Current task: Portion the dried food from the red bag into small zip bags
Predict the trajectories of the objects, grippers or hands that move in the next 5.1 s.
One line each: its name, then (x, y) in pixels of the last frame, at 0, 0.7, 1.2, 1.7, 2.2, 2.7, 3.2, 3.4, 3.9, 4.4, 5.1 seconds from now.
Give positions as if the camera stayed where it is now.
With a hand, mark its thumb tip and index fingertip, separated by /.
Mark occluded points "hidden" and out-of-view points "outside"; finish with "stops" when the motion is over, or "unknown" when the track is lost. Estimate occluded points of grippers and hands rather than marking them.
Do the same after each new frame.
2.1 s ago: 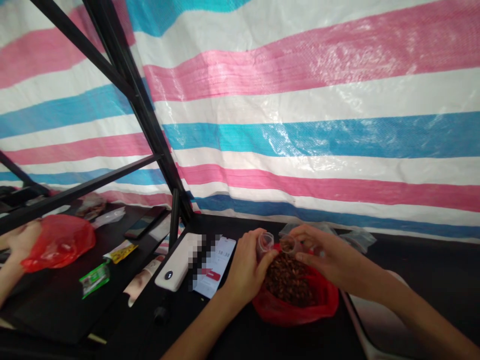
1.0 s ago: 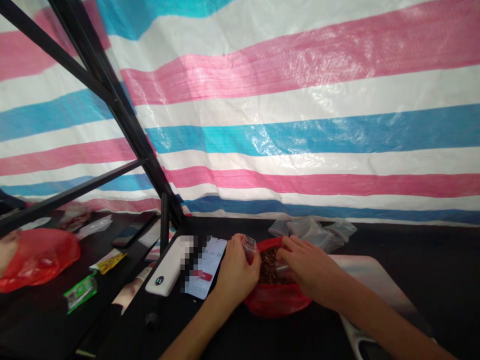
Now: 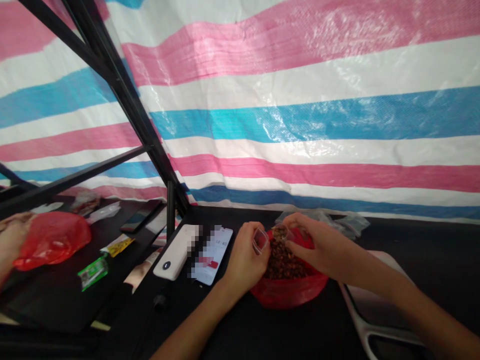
small clear plastic scoop cup: (281, 235) (274, 234) (290, 260) (292, 258) (279, 245) (283, 243) (288, 262) stops
small clear zip bag: (259, 241) (260, 242) (256, 244) (260, 244) (253, 239) (264, 246) (257, 240) (262, 239) (270, 237) (278, 244) (371, 261)
left hand: (265, 241)/(264, 234) (270, 241)/(267, 238) (265, 243)/(258, 241) (266, 248)/(263, 246) (265, 236)/(261, 235) (278, 251)/(270, 244) (265, 240)/(260, 230) (269, 247)/(263, 232) (278, 251)/(265, 222) (286, 257)/(276, 238) (321, 326)/(316, 299)
right hand: (288, 242)/(281, 233) (278, 239)/(269, 230) (299, 264)/(285, 258) (299, 264)/(291, 257) (286, 247)/(280, 245) (288, 251)/(279, 245) (288, 255)/(281, 244) (276, 259)/(270, 254) (293, 232)/(286, 234) (287, 225)/(282, 216) (351, 225)/(351, 224)

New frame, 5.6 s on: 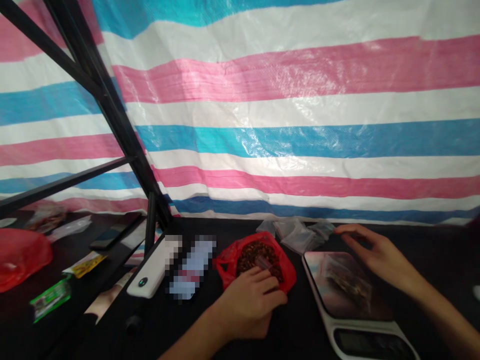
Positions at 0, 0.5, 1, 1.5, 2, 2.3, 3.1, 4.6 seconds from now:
small clear zip bag: (348, 283) (348, 283) (349, 278) (330, 257) (276, 250) (284, 247) (346, 277) (282, 250)
left hand: (271, 306)/(281, 305) (299, 342)/(289, 346) (288, 328)/(286, 335) (297, 336)/(289, 341) (289, 330)/(286, 332) (291, 336)/(287, 337) (284, 325)/(286, 328) (285, 325)/(289, 328)
right hand: (340, 236)/(334, 233) (336, 251)/(334, 248) (340, 262)/(337, 256) (326, 264)/(323, 252) (275, 252)/(268, 244) (279, 248)/(274, 235) (362, 243)/(356, 236) (277, 250)/(268, 241)

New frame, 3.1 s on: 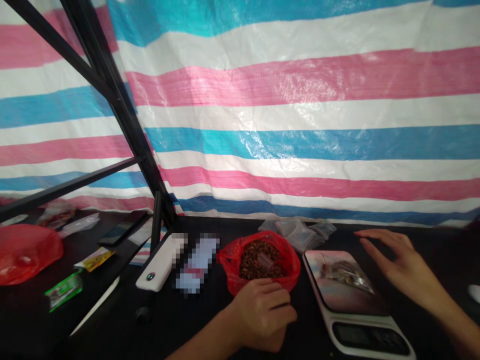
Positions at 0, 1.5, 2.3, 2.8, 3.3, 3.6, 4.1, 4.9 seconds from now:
small clear zip bag: (346, 273) (285, 246) (333, 252) (336, 269) (336, 269) (337, 268) (330, 253) (301, 240)
left hand: (286, 315)/(287, 319) (286, 316)/(290, 318) (287, 320)/(289, 322) (286, 321)/(289, 327) (284, 316)/(289, 321) (284, 315)/(288, 321) (288, 324)/(290, 325) (292, 325)/(290, 322)
right hand: (361, 240)/(355, 235) (279, 246)/(271, 238) (319, 253)/(314, 239) (358, 262)/(345, 243) (338, 267)/(330, 251) (332, 273)/(326, 250) (322, 256)/(315, 242) (291, 242)/(285, 229)

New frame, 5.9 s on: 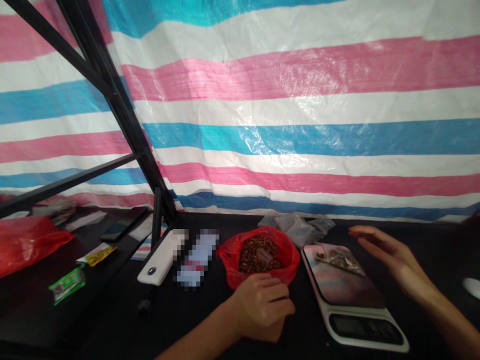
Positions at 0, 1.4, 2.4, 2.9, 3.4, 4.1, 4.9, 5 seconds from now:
small clear zip bag: (339, 260) (277, 241) (338, 269) (344, 276) (344, 276) (339, 273) (273, 253) (270, 259)
left hand: (283, 308)/(285, 314) (293, 326)/(293, 324) (302, 340)/(295, 338) (299, 340)/(299, 337) (295, 332)/(296, 334) (293, 331)/(294, 339) (270, 268)/(266, 244) (266, 260)/(270, 248)
right hand: (357, 239)/(350, 233) (276, 243)/(262, 231) (328, 271)/(320, 247) (352, 256)/(351, 242) (354, 260)/(349, 250) (343, 274)/(338, 254) (281, 264)/(278, 255) (283, 262)/(280, 256)

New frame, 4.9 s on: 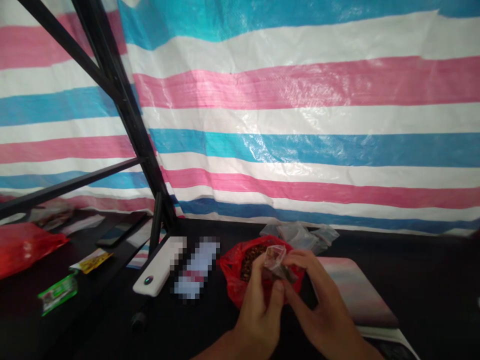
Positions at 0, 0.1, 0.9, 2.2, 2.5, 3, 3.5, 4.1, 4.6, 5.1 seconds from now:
small clear plastic scoop cup: (267, 268) (267, 268) (267, 268) (267, 268) (267, 268) (267, 268) (267, 268) (269, 267) (270, 266) (277, 254)
small clear zip bag: (277, 264) (274, 270) (277, 284) (285, 295) (328, 251) (342, 247) stops
small clear zip bag: hidden hidden hidden hidden hidden hidden (318, 223) (255, 259) (240, 245) (242, 249)
left hand: (274, 281)/(269, 254) (270, 272)/(274, 259) (273, 273)/(280, 280) (285, 283)/(287, 289) (273, 279)/(288, 271) (285, 304)/(301, 309) (284, 299)/(297, 302) (259, 249)/(263, 244) (237, 251)/(240, 242) (245, 250)/(245, 253)
right hand: (286, 277)/(283, 267) (288, 274)/(284, 268) (287, 278)/(287, 283) (289, 281)/(287, 290) (341, 240)/(339, 240) (340, 235)/(330, 230) (324, 224)/(318, 219) (265, 267)/(257, 245) (270, 267)/(267, 265) (284, 255)/(273, 252)

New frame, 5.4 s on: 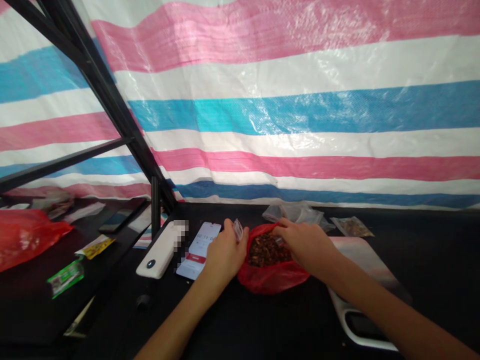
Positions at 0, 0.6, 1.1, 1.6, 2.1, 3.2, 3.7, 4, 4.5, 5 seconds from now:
small clear plastic scoop cup: (281, 241) (286, 244) (273, 244) (279, 229) (261, 237) (254, 238) (266, 218) (277, 237) (272, 230) hidden
small clear zip bag: (238, 231) (233, 223) (238, 228) (241, 228) (251, 241) (247, 241) (245, 232) (246, 242) (246, 234) (242, 231)
left hand: (246, 230)/(239, 234) (242, 228)/(238, 230) (251, 227)/(244, 232) (244, 227)/(245, 217) (255, 243)/(257, 230) (257, 241)/(257, 233) (245, 232)/(247, 228) (245, 243)/(244, 236) (244, 242)/(252, 228) (249, 235)/(249, 225)
right hand: (291, 240)/(277, 238) (295, 248)/(283, 243) (277, 250)/(266, 240) (279, 241)/(271, 231) (266, 242)/(256, 234) (259, 243)/(252, 236) (272, 221)/(262, 214) (289, 237)/(274, 232) (286, 229)/(269, 224) (284, 250)/(262, 234)

